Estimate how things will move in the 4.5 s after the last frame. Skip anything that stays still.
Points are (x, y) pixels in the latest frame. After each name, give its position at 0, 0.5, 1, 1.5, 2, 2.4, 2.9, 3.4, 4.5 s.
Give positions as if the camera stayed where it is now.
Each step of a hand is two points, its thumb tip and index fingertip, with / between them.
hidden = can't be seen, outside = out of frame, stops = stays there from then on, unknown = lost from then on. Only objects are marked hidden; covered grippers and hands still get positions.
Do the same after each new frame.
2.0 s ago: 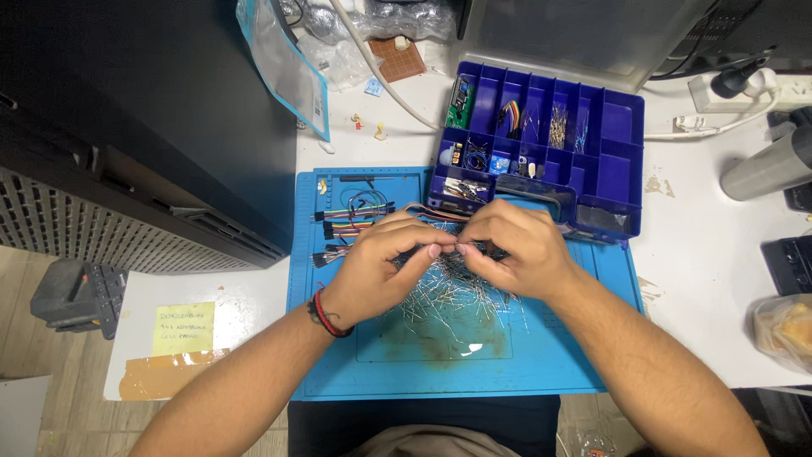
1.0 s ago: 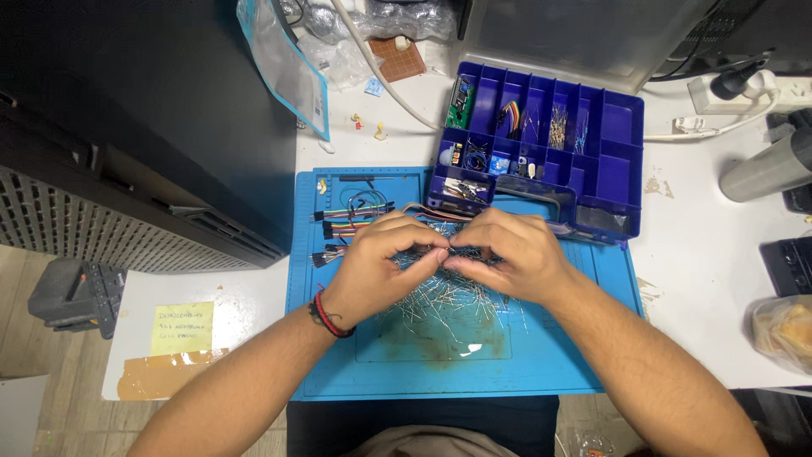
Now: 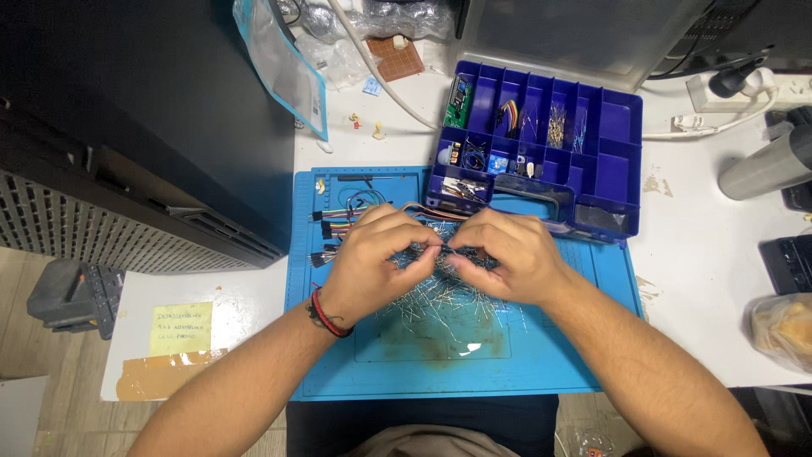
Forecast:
left hand: (437, 245)/(440, 245) (437, 247)/(442, 246) (435, 244)/(440, 241) (435, 244)/(439, 237) (438, 247)/(442, 242) (439, 248)/(441, 241) (437, 253)/(441, 246) (437, 254)/(438, 250) (438, 244)/(439, 222)
right hand: (446, 253)/(449, 247) (450, 244)/(453, 243) (453, 241)/(452, 242) (453, 243)/(453, 244) (452, 243)/(453, 244) (456, 238)/(453, 241) (454, 242)/(450, 246) (448, 248)/(448, 246) (473, 220)/(478, 223)

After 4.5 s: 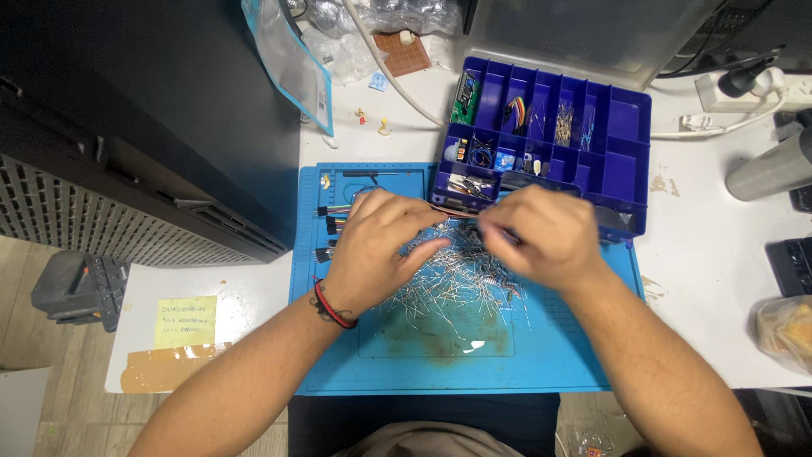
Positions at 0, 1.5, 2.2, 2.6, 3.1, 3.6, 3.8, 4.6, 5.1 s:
red, white and purple jumper wire ribbon: (454, 216) (454, 216) (454, 216) (454, 216) (454, 216) (454, 216) (454, 216) (449, 215) (445, 202)
left hand: (444, 241)/(446, 219) (430, 252)/(417, 261) (429, 223)/(412, 233) (424, 222)/(406, 241) (412, 251)/(419, 231) (418, 247)/(401, 222) (433, 245)/(409, 232) (417, 222)/(409, 220) (404, 209)/(407, 206)
right hand: (480, 217)/(485, 220) (496, 204)/(489, 198) (471, 234)/(464, 230) (473, 237)/(464, 232) (473, 243)/(463, 236) (478, 238)/(466, 232) (491, 220)/(478, 215) (492, 216)/(481, 210) (484, 219)/(482, 215)

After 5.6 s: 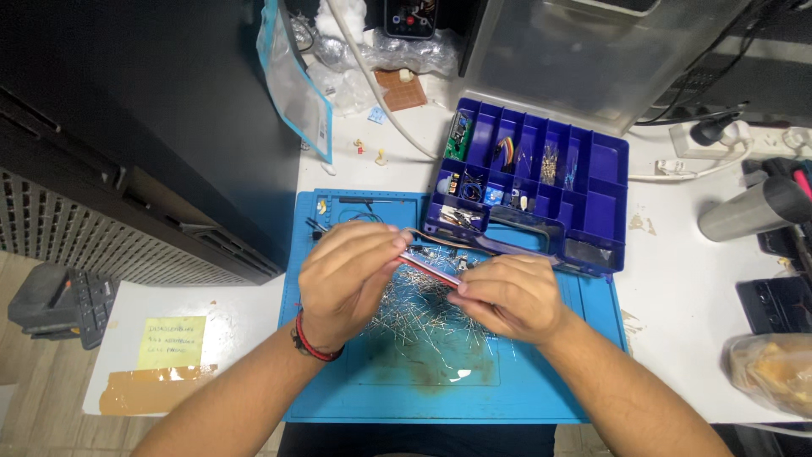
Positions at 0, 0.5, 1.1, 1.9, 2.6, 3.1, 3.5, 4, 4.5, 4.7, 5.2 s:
red, white and purple jumper wire ribbon: (428, 269) (424, 258) (421, 259) (422, 262) (420, 273) (433, 277) (447, 276) (452, 283) stops
left hand: (400, 254)/(409, 246) (433, 281)/(430, 230) (413, 259)/(426, 237) (412, 259)/(426, 245) (413, 252)/(426, 243) (420, 253)/(433, 237) (457, 317)/(453, 237) (441, 296)/(452, 269) (442, 290)/(437, 288) (447, 291)/(443, 287) (443, 289)/(449, 289)
right hand: (453, 294)/(456, 290) (448, 288)/(443, 293) (433, 277)/(448, 260) (445, 289)/(441, 279) (435, 302)/(434, 296) (444, 291)/(440, 289) (449, 298)/(450, 292) (448, 295)/(455, 272) (445, 292)/(441, 274) (450, 289)/(441, 279) (452, 292)/(447, 280)

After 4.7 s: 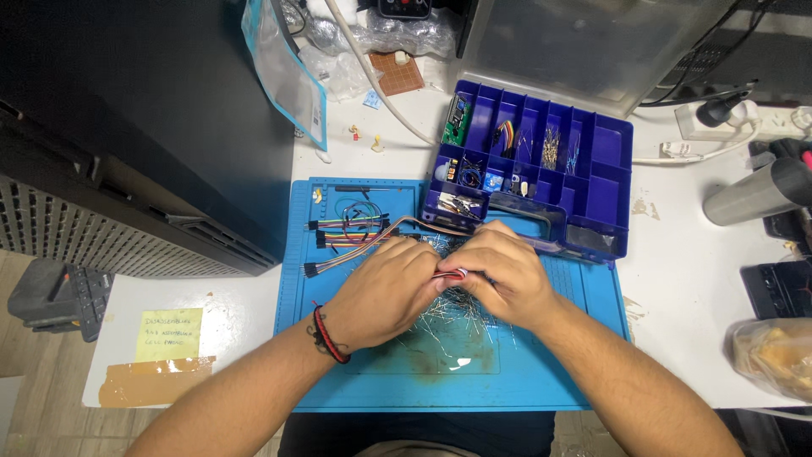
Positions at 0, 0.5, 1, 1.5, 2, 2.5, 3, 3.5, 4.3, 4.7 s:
red, white and purple jumper wire ribbon: (453, 273) (458, 273) (457, 272) (455, 264) (480, 240) (545, 157) (515, 145) (499, 133) stops
left hand: (446, 279)/(442, 275) (443, 277)/(449, 277) (445, 277)/(456, 270) (436, 270)/(454, 260) (443, 270)/(448, 236) (437, 267)/(439, 241) (436, 268)/(438, 247) (435, 268)/(438, 250) (438, 271)/(437, 261) (438, 273)/(437, 266)
right hand: (450, 277)/(441, 267) (451, 280)/(446, 268) (454, 278)/(448, 272) (451, 267)/(449, 256) (485, 239)/(479, 236) (546, 155)/(565, 125) (511, 133)/(513, 118) (504, 151)/(506, 124) (508, 141)/(508, 127) (502, 143)/(502, 133)

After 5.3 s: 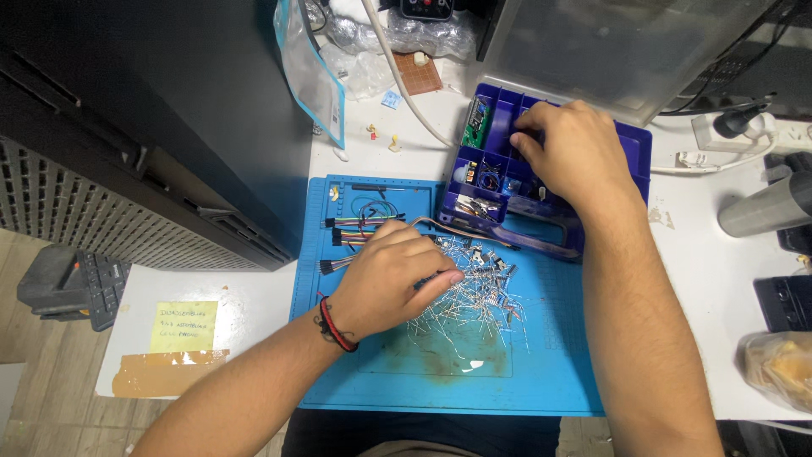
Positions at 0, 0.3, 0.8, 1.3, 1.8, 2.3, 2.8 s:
left hand: (458, 275)/(452, 273) (459, 275)/(451, 273) (458, 275)/(450, 274) (459, 275)/(451, 275) (446, 270)/(443, 260) (426, 271)/(425, 260) (430, 270)/(426, 264)
right hand: (519, 138)/(521, 125) (520, 137)/(525, 130) (520, 141)/(524, 137) (522, 148)/(523, 132) (510, 142)/(510, 134) (445, 259)/(449, 259) (461, 247)/(459, 247)

